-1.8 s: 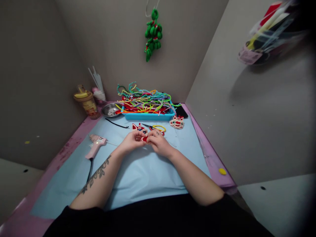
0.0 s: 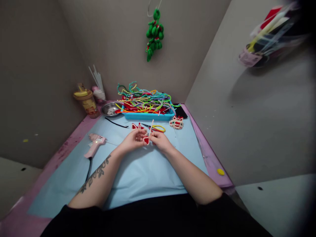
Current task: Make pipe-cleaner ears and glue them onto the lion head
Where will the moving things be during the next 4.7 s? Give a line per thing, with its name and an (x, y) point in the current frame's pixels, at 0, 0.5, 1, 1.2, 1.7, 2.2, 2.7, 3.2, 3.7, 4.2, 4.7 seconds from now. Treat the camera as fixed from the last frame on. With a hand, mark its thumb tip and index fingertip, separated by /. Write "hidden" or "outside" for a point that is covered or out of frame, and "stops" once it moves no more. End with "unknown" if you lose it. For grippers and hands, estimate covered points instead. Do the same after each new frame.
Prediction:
red and white pipe-cleaner ear: (147, 140) (148, 132) (148, 133) (149, 132) (148, 139) (147, 139) (149, 139) (148, 142) (148, 143) (147, 140) (147, 138)
left hand: (148, 144)/(146, 136) (149, 137)/(148, 134) (146, 138)/(146, 135) (147, 138)/(147, 135) (148, 137)/(148, 136) (147, 137)/(145, 136) (148, 136)/(146, 136) (149, 140)/(147, 142) (149, 144)/(147, 147) (146, 137)/(144, 140) (143, 132)/(142, 136)
right hand: (148, 137)/(151, 140) (152, 131)/(152, 134) (151, 132)/(150, 134) (152, 131)/(152, 134) (148, 136)/(150, 140) (150, 137)/(150, 138) (151, 135)/(154, 138) (147, 140)/(150, 143) (148, 143)/(150, 146) (149, 139)/(147, 138) (149, 137)/(148, 135)

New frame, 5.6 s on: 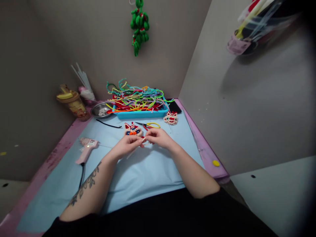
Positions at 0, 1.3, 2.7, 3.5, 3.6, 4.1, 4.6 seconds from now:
left hand: (144, 142)/(144, 145) (143, 137)/(141, 140) (142, 141)/(143, 142) (138, 137)/(139, 138) (138, 137)/(140, 138) (137, 135)/(139, 138) (140, 138)/(140, 141)
right hand: (144, 138)/(146, 140) (142, 137)/(145, 140) (144, 137)/(144, 137) (139, 139)/(142, 138) (139, 139)/(142, 139) (142, 143)/(145, 143) (142, 144)/(146, 145)

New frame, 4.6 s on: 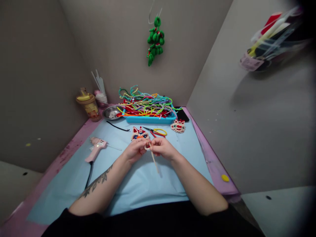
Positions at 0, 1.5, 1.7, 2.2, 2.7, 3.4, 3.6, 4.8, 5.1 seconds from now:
left hand: (148, 143)/(147, 145) (148, 139)/(148, 143) (151, 144)/(148, 147) (148, 141)/(147, 143) (148, 147)/(147, 143) (150, 150)/(150, 146) (150, 149)/(151, 147) (150, 142)/(149, 139) (153, 146)/(151, 139)
right hand: (149, 149)/(153, 149) (151, 145)/(155, 147) (150, 145)/(154, 146) (152, 143)/(156, 145) (151, 143)/(154, 144) (153, 148)/(155, 147) (154, 148)/(155, 148) (153, 147)/(156, 146) (151, 147)/(155, 146)

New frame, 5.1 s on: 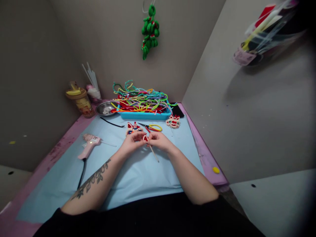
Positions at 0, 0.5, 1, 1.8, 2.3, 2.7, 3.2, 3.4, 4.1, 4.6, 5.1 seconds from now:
left hand: (147, 141)/(146, 135) (146, 140)/(145, 134) (146, 140)/(146, 131) (145, 140)/(145, 133) (145, 137)/(144, 131) (145, 136)/(144, 135) (144, 137)/(144, 135) (144, 136)/(144, 133) (147, 140)/(144, 143) (145, 136)/(143, 138) (145, 135)/(142, 139)
right hand: (145, 142)/(150, 142) (145, 141)/(150, 140) (147, 139)/(148, 135) (146, 139)/(147, 134) (147, 140)/(148, 135) (145, 140)/(146, 137) (145, 140)/(147, 137) (147, 138)/(149, 134) (146, 140)/(149, 136) (148, 140)/(148, 136) (144, 139)/(147, 141)

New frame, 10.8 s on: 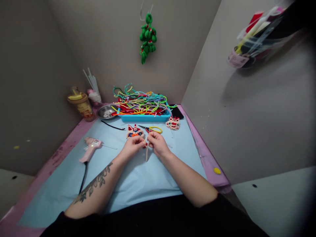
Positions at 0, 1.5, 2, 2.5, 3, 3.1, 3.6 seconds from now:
left hand: (148, 143)/(145, 145) (143, 135)/(141, 137) (142, 134)/(143, 137) (145, 139)/(146, 139) (144, 139)/(144, 140) stops
right hand: (147, 135)/(149, 139) (142, 138)/(147, 142) (144, 141)/(149, 143) (143, 145)/(149, 146) stops

